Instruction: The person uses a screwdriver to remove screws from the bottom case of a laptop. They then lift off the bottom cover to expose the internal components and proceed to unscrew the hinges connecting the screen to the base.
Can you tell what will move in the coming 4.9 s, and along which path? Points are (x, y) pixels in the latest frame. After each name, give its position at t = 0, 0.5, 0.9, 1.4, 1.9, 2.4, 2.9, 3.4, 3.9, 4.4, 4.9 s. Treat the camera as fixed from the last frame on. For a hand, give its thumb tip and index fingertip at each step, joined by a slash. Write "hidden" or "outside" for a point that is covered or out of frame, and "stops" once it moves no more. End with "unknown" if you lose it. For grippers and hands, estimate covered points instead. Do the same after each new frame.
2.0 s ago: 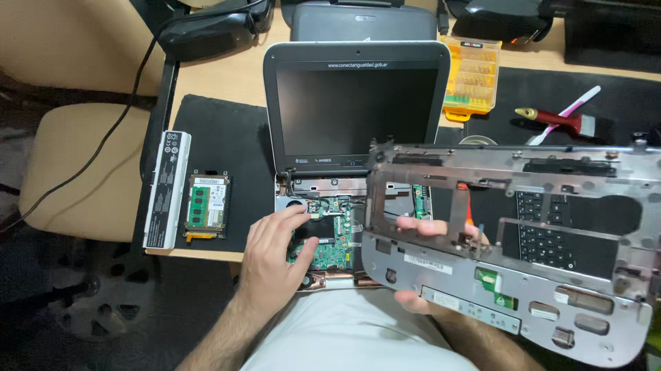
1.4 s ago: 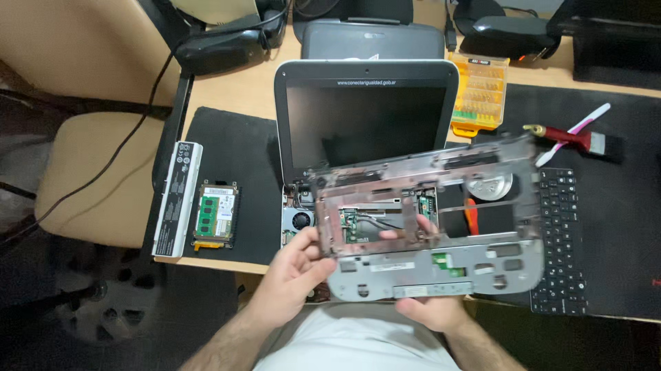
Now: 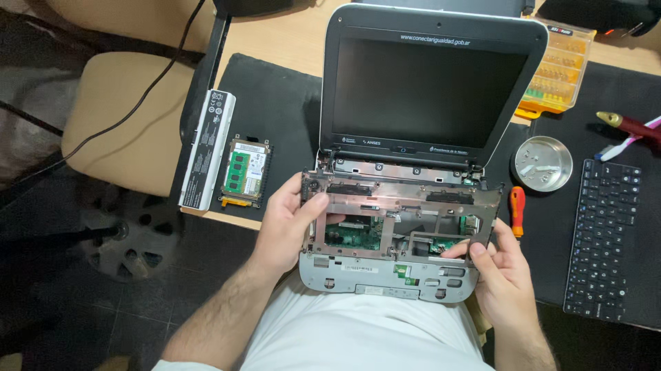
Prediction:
dark grey laptop palmrest cover: (397, 236) (397, 238) (397, 236) (400, 236) (419, 222) (414, 222) (104, 172) (147, 31) (236, 74) (261, 70) (269, 74)
left hand: (327, 194)/(337, 177) (330, 192)/(328, 197) (326, 184)/(319, 200) (326, 194)/(343, 183) (395, 318)/(420, 285) (412, 340)/(449, 249) (288, 276)/(236, 180) (197, 121)/(185, 50) (252, 145)/(263, 87) (264, 136)/(278, 81) (313, 198)/(295, 158)
right hand: (477, 245)/(478, 216) (476, 248)/(476, 221) (476, 247)/(477, 225) (482, 249)/(489, 223) (496, 241)/(495, 223) (492, 245)/(481, 208) (475, 257)/(454, 238) (457, 260)/(446, 246) (457, 260)/(444, 248) (455, 261)/(442, 250) (467, 263)/(469, 244)

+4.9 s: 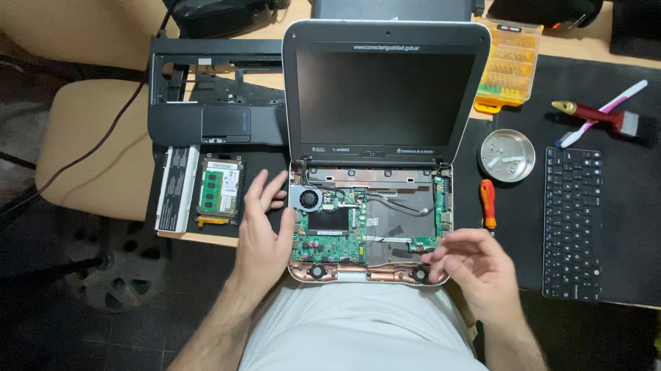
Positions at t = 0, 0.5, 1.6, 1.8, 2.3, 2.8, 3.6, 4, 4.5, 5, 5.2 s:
open laptop with exposed motherboard: (372, 163) (372, 163) (394, 214) (390, 231) (382, 258) (381, 257) (379, 275) stops
orange-red screwdriver: (487, 205) (487, 205) (487, 205) (487, 205) (487, 205) (487, 205) (487, 205) (487, 205) (489, 203) (509, 167) (496, 155)
left hand: (288, 210)/(266, 173) (286, 212)/(291, 188) (308, 241)/(308, 203) (302, 258)/(304, 220) (285, 272)/(296, 242) (304, 287)/(296, 245) (303, 287)/(297, 268) (303, 286)/(298, 264) (280, 302)/(297, 262) (321, 178)/(336, 160) (317, 176)/(337, 159)
right hand: (444, 259)/(444, 241) (456, 246)/(456, 229) (535, 353)/(487, 298) (484, 359)/(483, 312) outside/(476, 337) (467, 309)/(467, 292) (476, 318)/(467, 306) (467, 315)/(459, 304) (488, 226)/(499, 211) (499, 167)/(531, 146) (481, 156)/(523, 129)

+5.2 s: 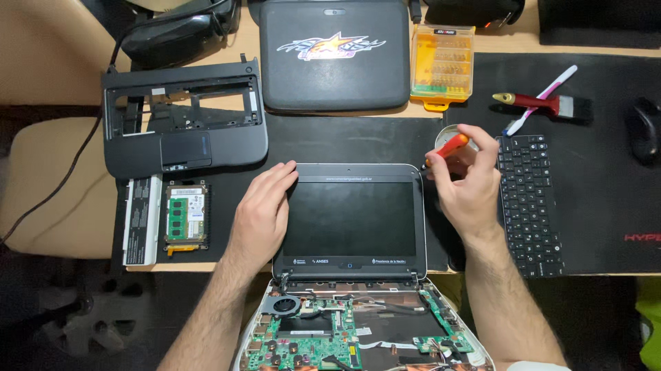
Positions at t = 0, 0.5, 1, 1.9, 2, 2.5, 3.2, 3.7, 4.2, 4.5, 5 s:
right hand: (432, 154)/(464, 125) (429, 157)/(457, 133) (426, 159)/(452, 134) (431, 152)/(444, 136) (433, 147)/(440, 136) (436, 146)/(437, 134) (453, 139)/(433, 134) (461, 134)/(443, 133) (451, 136)/(443, 132) (453, 139)/(444, 135) (462, 134)/(439, 138)

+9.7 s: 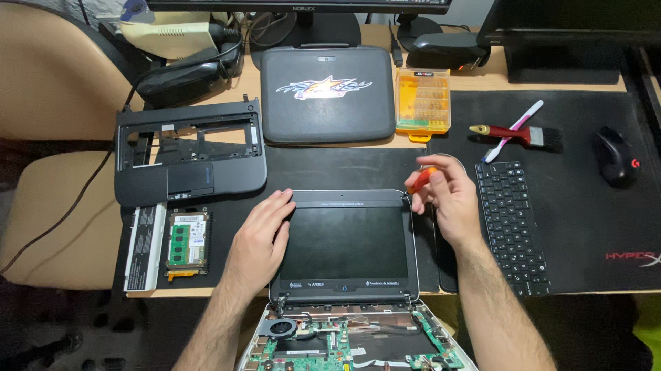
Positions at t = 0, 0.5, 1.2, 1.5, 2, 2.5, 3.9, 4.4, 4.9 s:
orange-red screwdriver: (420, 181) (424, 182) (451, 172) (470, 162) (473, 161) (434, 177) (284, 278) (273, 297) (272, 295)
left hand: (285, 222)/(296, 203) (284, 222)/(295, 203) (285, 222)/(295, 203) (285, 223)/(295, 204) (283, 222)/(295, 203) (263, 248)/(275, 227) (272, 288)/(278, 233) (273, 292)/(278, 234) (276, 285)/(278, 234)
right hand: (433, 169)/(419, 161) (433, 169)/(427, 165) (471, 167)/(454, 156) (441, 165)/(451, 157) (453, 158)/(451, 161) (413, 179)/(430, 160) (282, 297)/(280, 279) (276, 302)/(263, 298) (271, 302)/(262, 295)

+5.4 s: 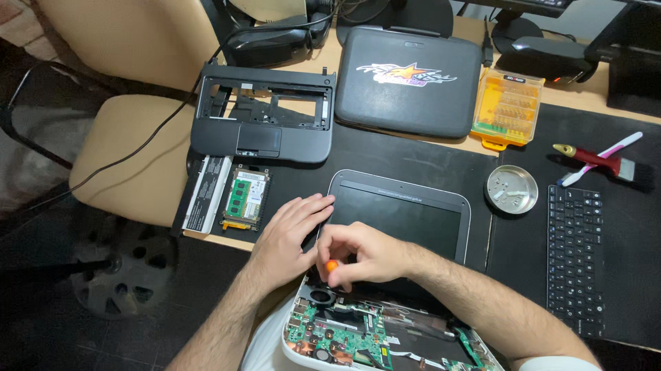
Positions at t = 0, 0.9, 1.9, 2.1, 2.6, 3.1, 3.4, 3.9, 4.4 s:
orange-red screwdriver: (332, 267) (322, 259) (332, 263) (328, 258) (335, 252) (330, 242) (336, 237) (492, 189) (565, 182)
right hand: (326, 286)/(321, 268) (321, 261)/(315, 266) (327, 269)/(320, 264) (328, 251)/(319, 267) (328, 264)/(318, 251) (327, 246)/(318, 245) (336, 227)/(323, 232) (458, 199)/(459, 186) (546, 176)/(551, 182)

